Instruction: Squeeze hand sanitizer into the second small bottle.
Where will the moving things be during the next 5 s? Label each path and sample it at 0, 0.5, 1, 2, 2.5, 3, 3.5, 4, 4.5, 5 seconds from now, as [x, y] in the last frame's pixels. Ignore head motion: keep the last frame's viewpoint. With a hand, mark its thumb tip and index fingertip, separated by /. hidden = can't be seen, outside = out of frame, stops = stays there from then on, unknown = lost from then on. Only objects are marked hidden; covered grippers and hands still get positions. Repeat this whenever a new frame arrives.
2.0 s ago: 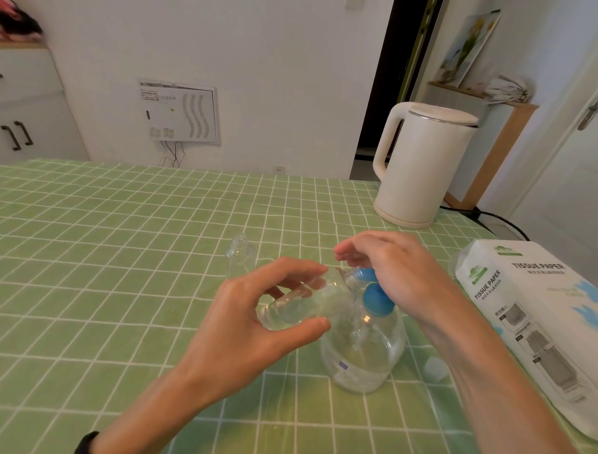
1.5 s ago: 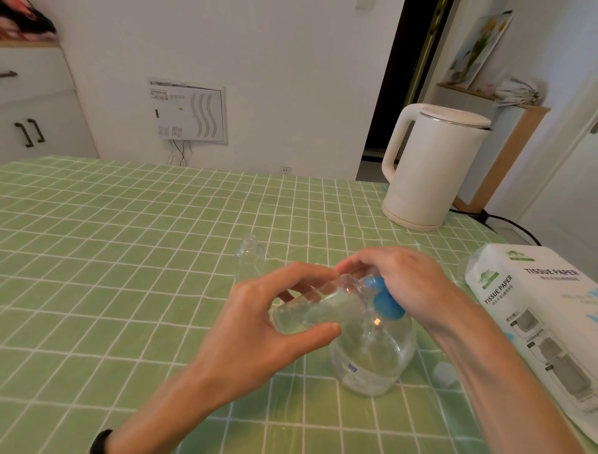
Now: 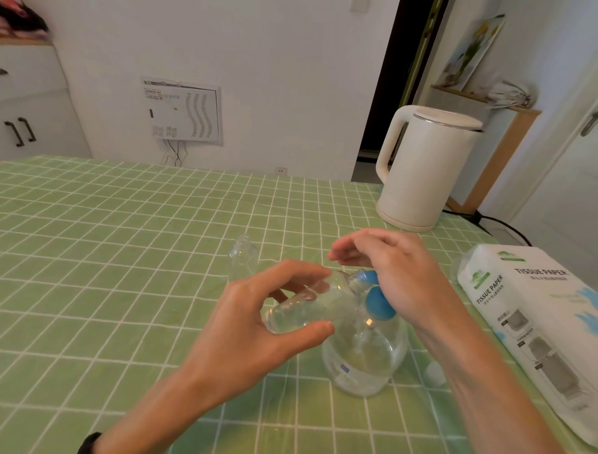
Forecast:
right hand: [358, 238]/[331, 251] [358, 245]/[329, 259] [354, 230]/[331, 249] [343, 248]/[323, 265] [339, 255]/[318, 271] [344, 246]/[321, 262] [347, 235]/[324, 250] [351, 236]/[328, 252] [349, 248]/[325, 263] [339, 255]/[320, 272]

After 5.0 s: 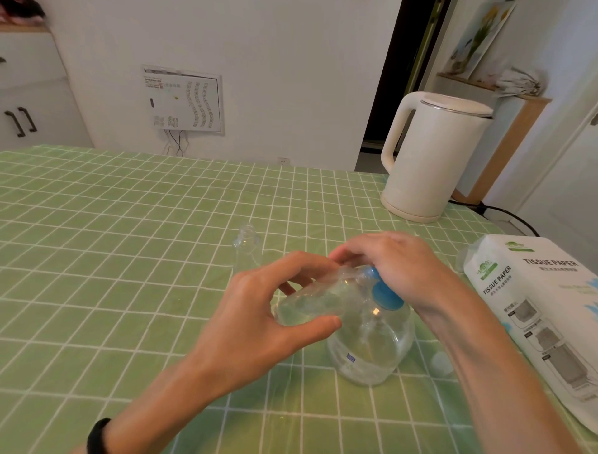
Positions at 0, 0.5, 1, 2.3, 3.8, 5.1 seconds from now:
right hand: [345, 244]/[325, 262] [354, 230]/[332, 245] [357, 233]/[335, 248] [359, 233]/[336, 248] [362, 228]/[338, 244] [365, 227]/[339, 239]

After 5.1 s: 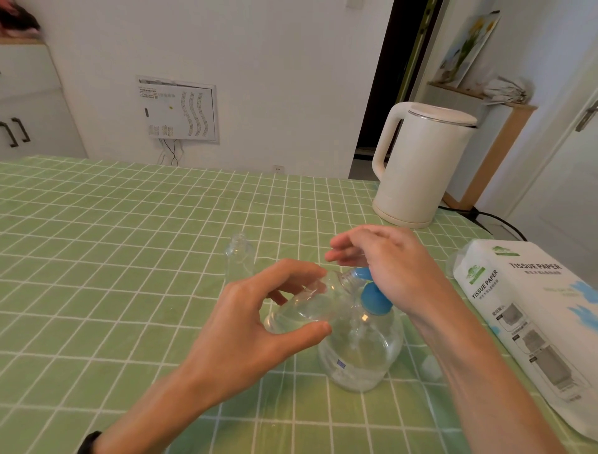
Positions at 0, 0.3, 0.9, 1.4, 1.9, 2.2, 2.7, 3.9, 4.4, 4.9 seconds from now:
right hand: [354, 234]/[329, 246] [350, 248]/[323, 258] [347, 247]/[320, 259] [351, 234]/[327, 250] [354, 236]/[330, 251] [345, 247]/[320, 260] [350, 237]/[327, 252] [359, 234]/[329, 243] [359, 242]/[326, 250] [348, 253]/[318, 265]

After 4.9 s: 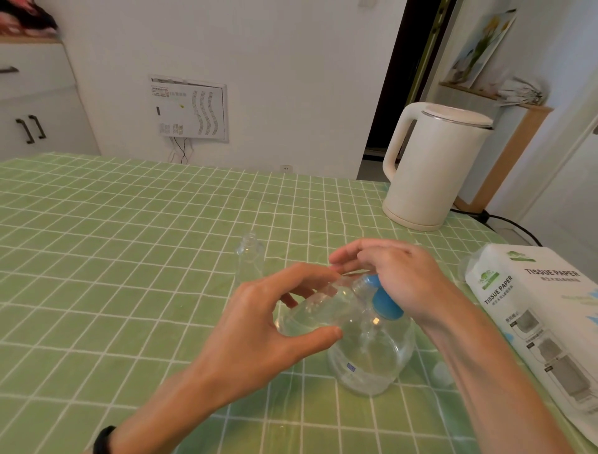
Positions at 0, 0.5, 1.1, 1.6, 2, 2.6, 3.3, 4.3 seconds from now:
right hand: [360, 255]/[329, 266] [371, 231]/[347, 235] [375, 230]/[368, 203] [373, 221]/[380, 192] [367, 232]/[356, 214] [371, 234]/[361, 217] [402, 195]/[395, 226] [392, 229]/[338, 264]

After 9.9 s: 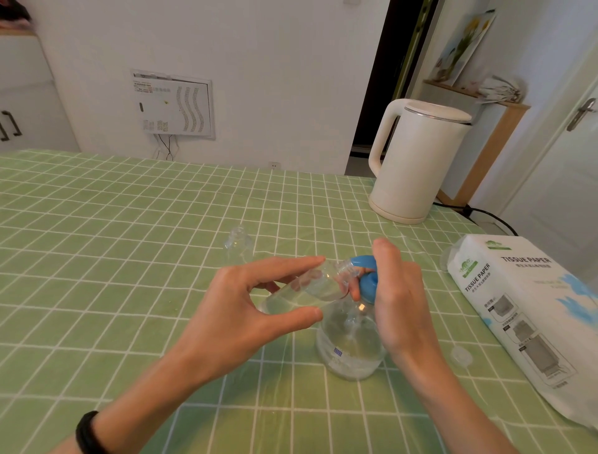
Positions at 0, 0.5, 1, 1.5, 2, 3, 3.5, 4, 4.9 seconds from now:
right hand: [377, 243]/[360, 305] [373, 255]/[364, 308] [373, 254]/[364, 307] [376, 251]/[361, 305] [386, 238]/[358, 305] [375, 253]/[364, 305] [378, 248]/[363, 305] [386, 233]/[359, 307] [376, 251]/[361, 303]

